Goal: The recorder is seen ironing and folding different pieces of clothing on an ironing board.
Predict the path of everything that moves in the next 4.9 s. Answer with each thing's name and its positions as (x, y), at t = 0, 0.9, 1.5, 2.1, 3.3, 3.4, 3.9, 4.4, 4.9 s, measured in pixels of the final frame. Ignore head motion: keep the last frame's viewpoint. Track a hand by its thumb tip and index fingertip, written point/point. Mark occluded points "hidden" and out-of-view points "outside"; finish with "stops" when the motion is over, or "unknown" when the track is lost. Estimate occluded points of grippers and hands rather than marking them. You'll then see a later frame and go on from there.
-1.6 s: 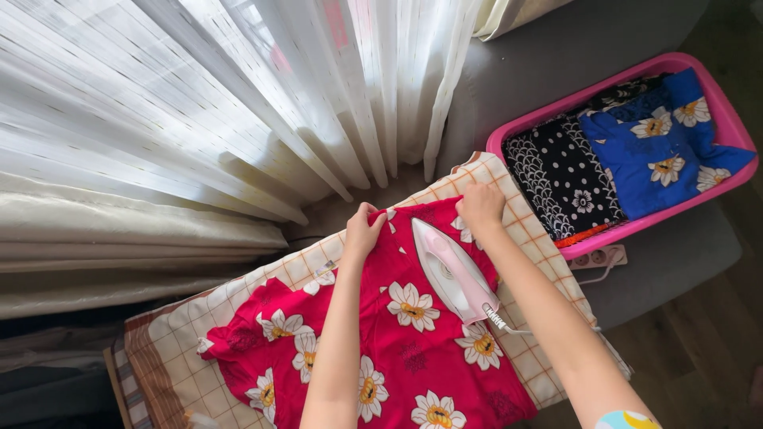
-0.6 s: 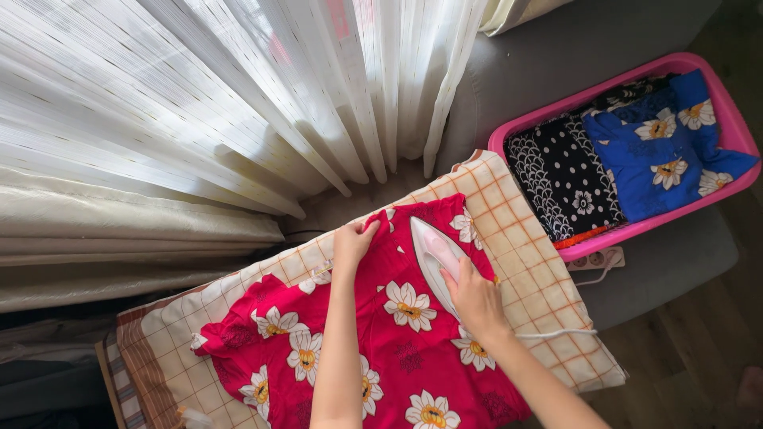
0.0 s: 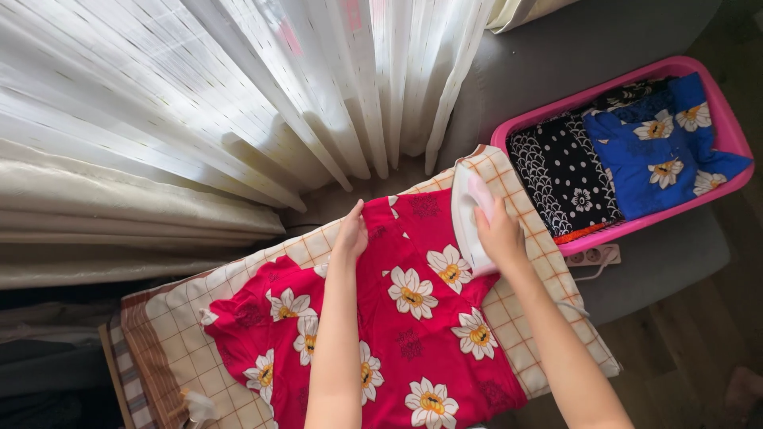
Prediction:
pink and white iron: (475, 222) (460, 238) (455, 208) (455, 239) (466, 262) (461, 243) (435, 237) (408, 229) (469, 214)
red floral dress: (381, 319) (381, 318) (381, 317) (378, 328) (380, 340) (381, 341) (384, 331) (375, 323) (374, 319)
left hand: (364, 202)/(375, 204) (379, 199)/(369, 199) (366, 218)/(356, 210) (274, 384)/(242, 383) (286, 358)/(275, 366) (276, 345)/(273, 343) (229, 306)/(236, 311) (263, 312)/(233, 312) (231, 318)/(233, 324)
right hand: (475, 211)/(488, 198) (451, 229)/(466, 227) (441, 196)/(462, 202) (447, 235)/(464, 234) (456, 260)/(477, 259) (450, 240)/(471, 240) (425, 232)/(444, 232) (393, 218)/(410, 215) (458, 199)/(477, 199)

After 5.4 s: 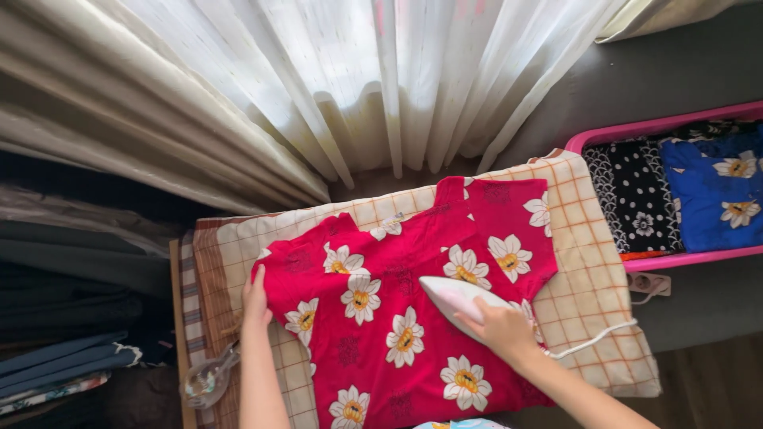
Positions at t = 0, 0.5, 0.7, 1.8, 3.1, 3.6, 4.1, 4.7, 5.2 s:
pink and white iron: (465, 306) (490, 314) (443, 298) (321, 278) (256, 279) (235, 270) (246, 301) (237, 340) (237, 252)
red floral dress: (415, 304) (410, 309) (407, 321) (374, 332) (306, 357) stops
left hand: (261, 266)/(266, 261) (264, 257)/(269, 254) (265, 258)/(270, 255) (269, 327)/(263, 327) (266, 352)/(261, 346) (263, 352)/(258, 347) (261, 351)/(258, 359) (259, 361)/(254, 361) (255, 361)/(254, 363)
right hand: (463, 311)/(481, 303) (487, 304)/(507, 306) (439, 299)/(453, 286) (311, 267)/(334, 259) (240, 285)/(267, 263) (219, 270)/(243, 251) (225, 304)/(250, 286) (220, 345)/(248, 329) (221, 252)/(243, 236)

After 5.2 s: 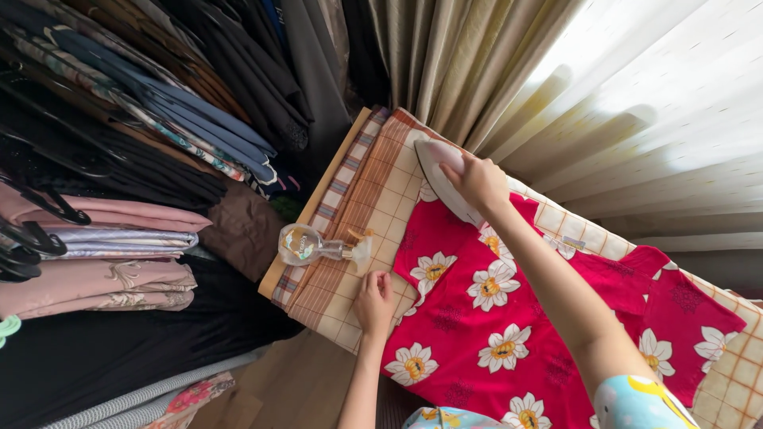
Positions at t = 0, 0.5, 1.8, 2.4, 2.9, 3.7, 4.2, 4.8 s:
pink and white iron: (448, 179) (395, 256) (469, 237) (448, 267) (442, 244) (524, 266) (465, 353) (476, 307)
red floral dress: (536, 316) (536, 316) (560, 332) (566, 339) stops
left hand: (387, 275)/(384, 275) (351, 210)/(348, 205) (434, 200)/(427, 195) (435, 194)/(429, 194) (408, 194)/(406, 173) (395, 199)/(390, 168) (415, 208)/(405, 183) (426, 196)/(422, 172)
right hand: (440, 169)/(459, 168) (389, 253)/(406, 249) (475, 226)/(486, 232) (446, 259)/(458, 270) (438, 230)/(450, 240) (537, 243)/(540, 253) (467, 344)/(474, 352) (473, 298)/(484, 286)

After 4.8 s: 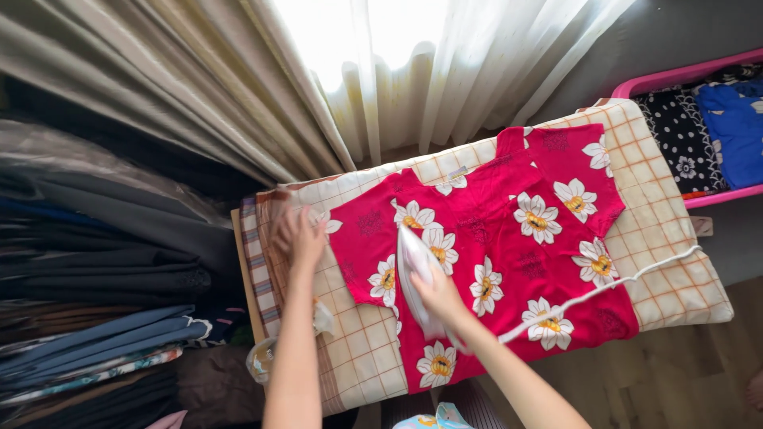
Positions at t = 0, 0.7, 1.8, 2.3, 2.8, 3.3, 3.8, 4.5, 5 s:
pink and white iron: (422, 280) (557, 273) (603, 260) (611, 337) (584, 359) (567, 252) (618, 263) (560, 203) (515, 181)
red floral dress: (491, 248) (491, 248) (507, 278) (506, 280) (502, 267) (505, 274) (503, 267) stops
left hand: (325, 223)/(307, 207) (362, 256)/(337, 259) (401, 381)/(402, 377) (390, 364)/(385, 362) (364, 258)/(376, 251) (346, 242)/(357, 233) (345, 243)/(349, 235) (342, 199)/(343, 196) (341, 200)/(335, 201)
right hand: (412, 276)/(417, 258) (545, 265)/(557, 266) (567, 236)/(585, 234) (577, 330)/(593, 319) (553, 374)/(561, 352) (536, 254)/(558, 242) (587, 254)/(606, 252) (534, 215)/(561, 208) (497, 200)/(514, 184)

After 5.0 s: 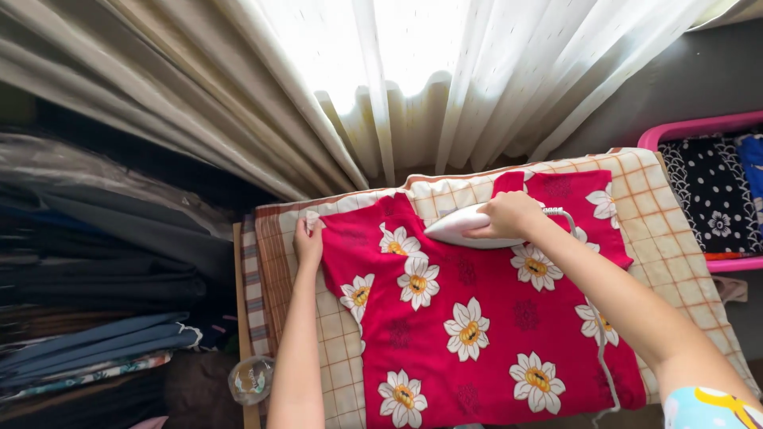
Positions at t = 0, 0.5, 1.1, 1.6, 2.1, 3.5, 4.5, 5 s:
pink and white iron: (475, 226) (512, 187) (755, 229) (693, 213) (702, 234) stops
red floral dress: (477, 304) (478, 293) (445, 295) (453, 292) (453, 301) (486, 422) (459, 312) (466, 322)
left hand: (319, 219)/(314, 218) (343, 265)/(309, 258) (350, 347)/(344, 350) (348, 340)/(350, 338) outside unknown
right hand: (467, 239)/(488, 223) (499, 176)/(528, 175) (739, 232)/(756, 218) (656, 217)/(678, 208) outside/(594, 419) outside (524, 317)/(505, 303) (629, 294)/(639, 288)

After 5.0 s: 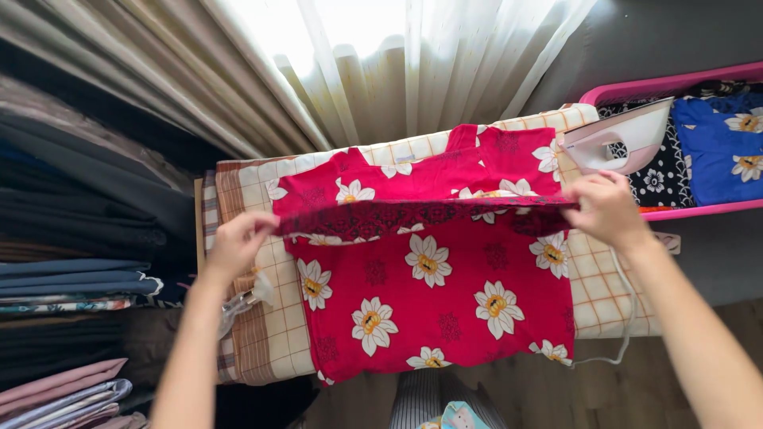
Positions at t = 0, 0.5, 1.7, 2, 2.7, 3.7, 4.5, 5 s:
red floral dress: (429, 256) (431, 279) (436, 278) (437, 297) (440, 256) (435, 259) (450, 276) (443, 244)
left hand: (267, 225)/(273, 221) (155, 369)/(149, 353) (129, 396)/(123, 392) (157, 253)/(159, 233) (260, 172)/(262, 168) (340, 379)/(332, 370) (293, 417)/(299, 408) (271, 348)/(271, 340)
right hand: (564, 210)/(572, 203) (713, 270)/(712, 264) unknown

